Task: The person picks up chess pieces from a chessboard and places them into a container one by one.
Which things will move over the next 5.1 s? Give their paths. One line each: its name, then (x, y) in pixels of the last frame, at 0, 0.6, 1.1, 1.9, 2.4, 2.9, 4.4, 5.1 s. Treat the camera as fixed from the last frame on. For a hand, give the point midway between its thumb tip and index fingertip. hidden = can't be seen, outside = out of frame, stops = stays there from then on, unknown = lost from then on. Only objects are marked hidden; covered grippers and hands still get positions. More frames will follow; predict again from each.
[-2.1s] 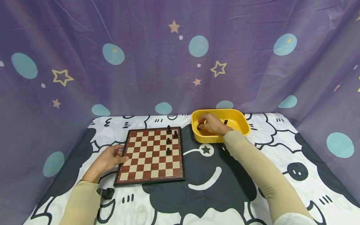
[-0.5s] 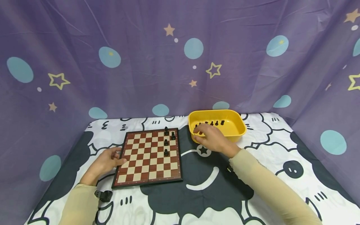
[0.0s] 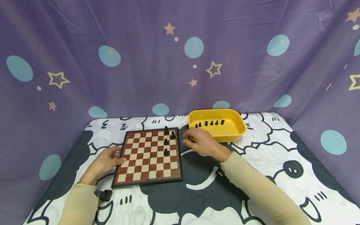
right hand: (179, 140) (169, 143) (163, 145) (160, 150) stops

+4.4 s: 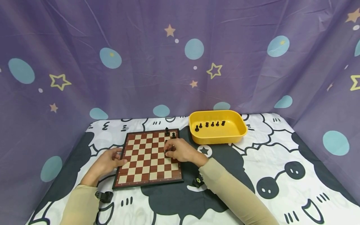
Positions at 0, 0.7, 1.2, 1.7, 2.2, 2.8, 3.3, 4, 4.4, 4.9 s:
black chess pawn: (167, 152) (167, 152) (166, 152) (169, 149) (174, 142) (182, 135) (183, 133) (195, 130) (201, 128) (204, 127)
right hand: (161, 152) (161, 152) (161, 152) (164, 148) (169, 142) (176, 135) (177, 133) (189, 129) (195, 128) (199, 127)

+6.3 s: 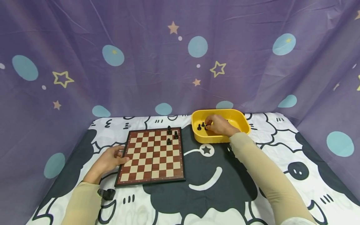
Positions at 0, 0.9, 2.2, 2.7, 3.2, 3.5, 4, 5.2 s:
right hand: (201, 126) (203, 126) (189, 134) (179, 136) (170, 138) (166, 138) (163, 140) (162, 141)

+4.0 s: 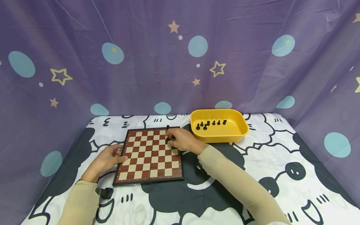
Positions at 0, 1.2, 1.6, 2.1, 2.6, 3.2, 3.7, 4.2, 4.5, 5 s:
black chess pawn: (168, 141) (167, 140) (169, 141) (174, 142) (182, 141) (194, 136) (203, 132) (211, 127) stops
right hand: (162, 139) (161, 140) (163, 141) (168, 141) (176, 141) (188, 136) (198, 131) (205, 126) stops

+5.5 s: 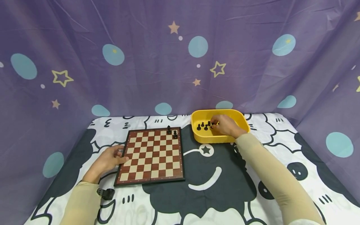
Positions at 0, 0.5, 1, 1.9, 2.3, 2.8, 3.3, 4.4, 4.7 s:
right hand: (207, 125) (208, 126) (208, 126) (208, 126) (204, 128) (194, 131) (187, 132) (171, 135) (170, 133)

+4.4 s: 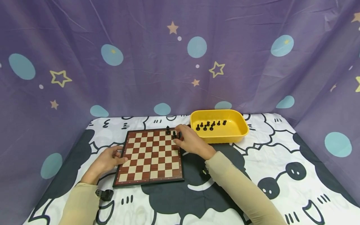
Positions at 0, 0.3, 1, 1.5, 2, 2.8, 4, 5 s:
black chess piece: (174, 135) (174, 135) (175, 134) (175, 133) (175, 133) (177, 134) (198, 130) (218, 124)
right hand: (170, 135) (169, 134) (169, 132) (169, 133) (169, 132) (170, 134) (193, 130) (213, 123)

